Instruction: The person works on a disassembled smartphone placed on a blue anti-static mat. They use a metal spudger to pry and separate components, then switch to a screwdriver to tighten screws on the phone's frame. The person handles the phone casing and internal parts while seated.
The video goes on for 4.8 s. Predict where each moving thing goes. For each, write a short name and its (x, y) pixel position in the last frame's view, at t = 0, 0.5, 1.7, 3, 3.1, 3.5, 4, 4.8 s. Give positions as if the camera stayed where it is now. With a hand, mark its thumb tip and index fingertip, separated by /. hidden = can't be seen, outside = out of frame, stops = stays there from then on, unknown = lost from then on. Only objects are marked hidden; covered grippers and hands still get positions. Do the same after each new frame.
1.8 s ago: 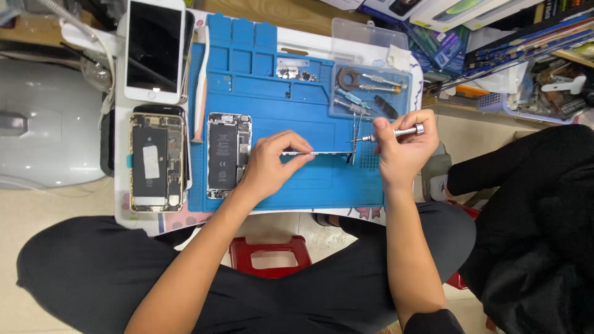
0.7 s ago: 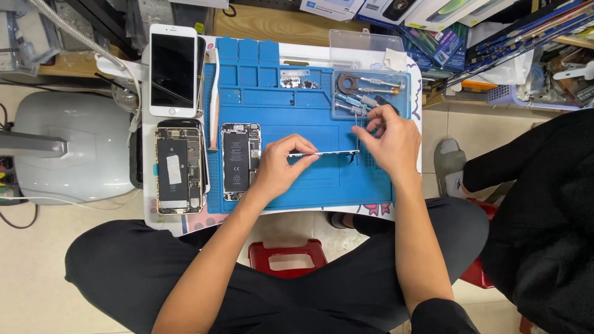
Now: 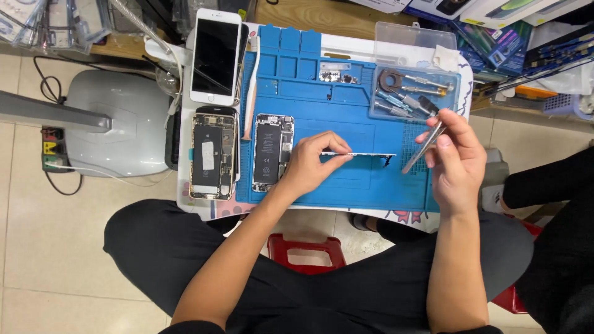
curved metal tweezers: (423, 148) (436, 143) (396, 144) (395, 147) (391, 150) (387, 156) stops
right hand: (441, 137)/(441, 113) (415, 135)/(402, 126) (376, 142)/(372, 140) (372, 149)/(370, 138) (368, 149)/(365, 145) (366, 154)/(361, 156) stops

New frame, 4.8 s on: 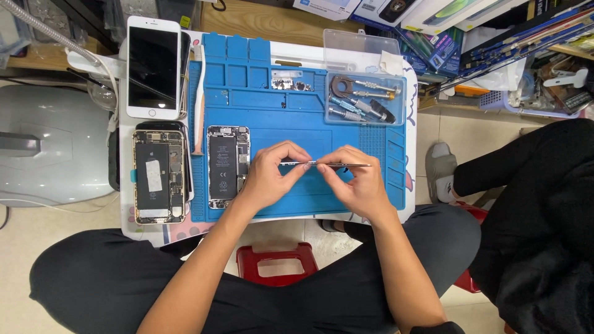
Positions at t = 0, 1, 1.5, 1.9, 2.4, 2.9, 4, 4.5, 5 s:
curved metal tweezers: (342, 165) (345, 166) (343, 166) (343, 166) (346, 164) (350, 190) (329, 182) stops
left hand: (308, 166)/(307, 163) (308, 168)/(307, 165) (308, 168)/(308, 165) (308, 167)/(308, 164) (306, 166)/(308, 162) (292, 167)/(304, 159) stops
right hand: (321, 163)/(317, 167) (322, 164)/(318, 169) (321, 164)/(317, 168) (321, 165)/(318, 169) (324, 164)/(320, 168) (331, 190)/(328, 191) (313, 180)/(310, 179) stops

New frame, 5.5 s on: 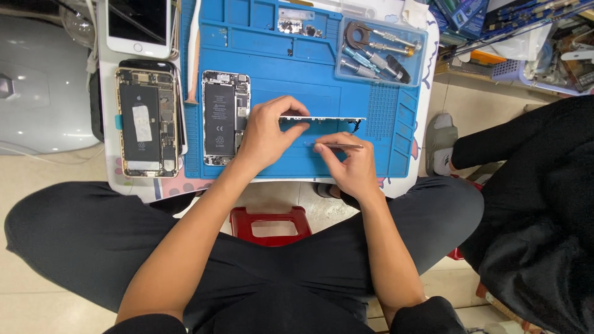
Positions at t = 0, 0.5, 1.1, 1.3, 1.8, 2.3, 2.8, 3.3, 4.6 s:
white phone screen assembly: (322, 119) (322, 118) (321, 117) (321, 112) (320, 113) (319, 113) (319, 112) (323, 111) (309, 110)
silver precision screwdriver: (378, 61) (378, 61) (378, 61) (378, 61) (378, 61) (378, 61) (379, 62) (400, 63) (327, 88)
curved metal tweezers: (337, 146) (438, 125) (432, 120) (433, 113) (382, 112) (374, 109) (381, 100) stops
left hand: (306, 125)/(307, 116) (312, 121)/(316, 116) (312, 121)/(314, 112) (308, 115)/(313, 109) (294, 114)/(306, 107) (289, 112)/(301, 105) (283, 111)/(288, 108) (286, 112)/(289, 110) (288, 115)/(295, 113)
right hand: (319, 145)/(315, 145) (422, 117)/(420, 114) (418, 114)/(417, 110) (424, 108)/(426, 101) (385, 111)/(382, 90) (388, 115)/(376, 88) (381, 66)/(385, 60) (389, 64)/(397, 53) (307, 98)/(324, 83)

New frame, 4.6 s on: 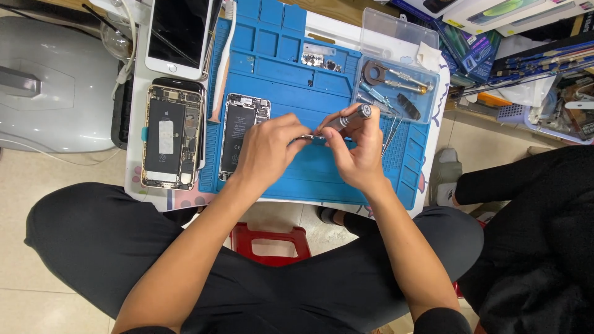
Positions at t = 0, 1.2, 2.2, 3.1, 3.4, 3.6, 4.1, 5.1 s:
white phone screen assembly: (325, 138) (324, 136) (322, 137) (323, 132) (337, 140) (337, 141) (340, 136) (327, 137)
silver precision screwdriver: (345, 121) (334, 132) (331, 133) (335, 127) (339, 128) (341, 128) (347, 129) (351, 116)
left hand: (304, 141)/(311, 140) (309, 138)/(317, 140) (311, 139)/(318, 140) (312, 135)/(323, 134) (312, 137)/(323, 138) (311, 139)/(323, 137) (315, 138)/(325, 138) (313, 135)/(321, 135)
right hand: (325, 128)/(343, 115) (316, 132)/(342, 107) (331, 125)/(336, 114) (328, 127)/(334, 113) (331, 129)/(335, 120) (338, 134)/(336, 121) (338, 129)/(339, 109) (327, 130)/(360, 90)

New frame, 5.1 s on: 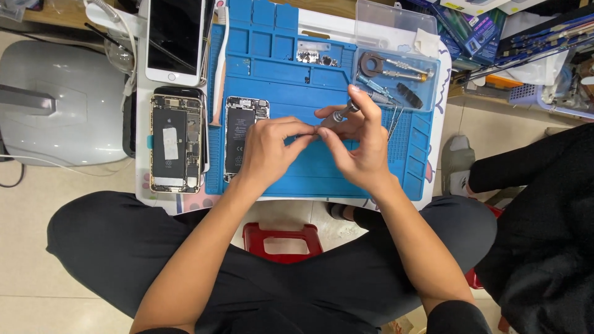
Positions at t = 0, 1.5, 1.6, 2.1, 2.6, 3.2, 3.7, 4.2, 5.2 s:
white phone screen assembly: (325, 135) (339, 135) (338, 136) (338, 134) (339, 135) (338, 135) (338, 135) (341, 136) (328, 136)
silver precision screwdriver: (344, 112) (396, 77) (396, 78) (395, 73) (400, 65) (393, 75) (396, 81) stops
curved metal tweezers: (394, 122) (394, 122) (394, 122) (394, 122) (394, 122) (394, 122) (394, 122) (434, 114) (354, 136)
right hand: (323, 127)/(351, 86) (391, 84)/(393, 75) (393, 84)/(395, 74) (399, 76)/(399, 72) (404, 69)/(406, 64) (397, 78)/(401, 74) (406, 103)/(404, 100) (431, 118)/(429, 110) (338, 131)/(342, 136)

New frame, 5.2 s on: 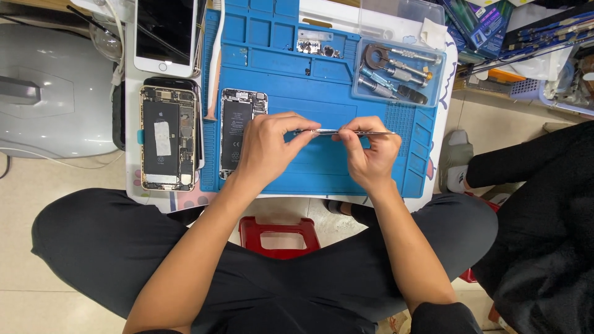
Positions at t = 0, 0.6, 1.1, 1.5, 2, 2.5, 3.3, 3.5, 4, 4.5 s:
white phone screen assembly: (330, 133) (332, 131) (332, 132) (336, 131) (343, 132) (345, 130) (333, 120) (328, 118) (324, 125) (325, 118)
curved metal tweezers: (357, 133) (356, 133) (358, 133) (372, 147) (358, 156) (359, 154) (381, 160) (388, 154) (364, 145) (369, 139)
left hand: (310, 132)/(320, 127) (311, 132)/(321, 128) (311, 133)/(322, 127) (312, 131)/(321, 126) (313, 130)/(321, 127) (313, 128)/(322, 124) (300, 124)/(306, 88) (293, 117)/(290, 81) (298, 121)/(298, 105) (314, 135)/(314, 108)
right hand: (341, 127)/(344, 133) (340, 126)/(343, 133) (341, 126)/(343, 134) (362, 140)/(360, 149) (351, 145)/(347, 153) (354, 144)/(350, 152) (377, 150)/(366, 149) (387, 150)/(379, 143) (355, 137)/(350, 141) (359, 124)/(355, 130)

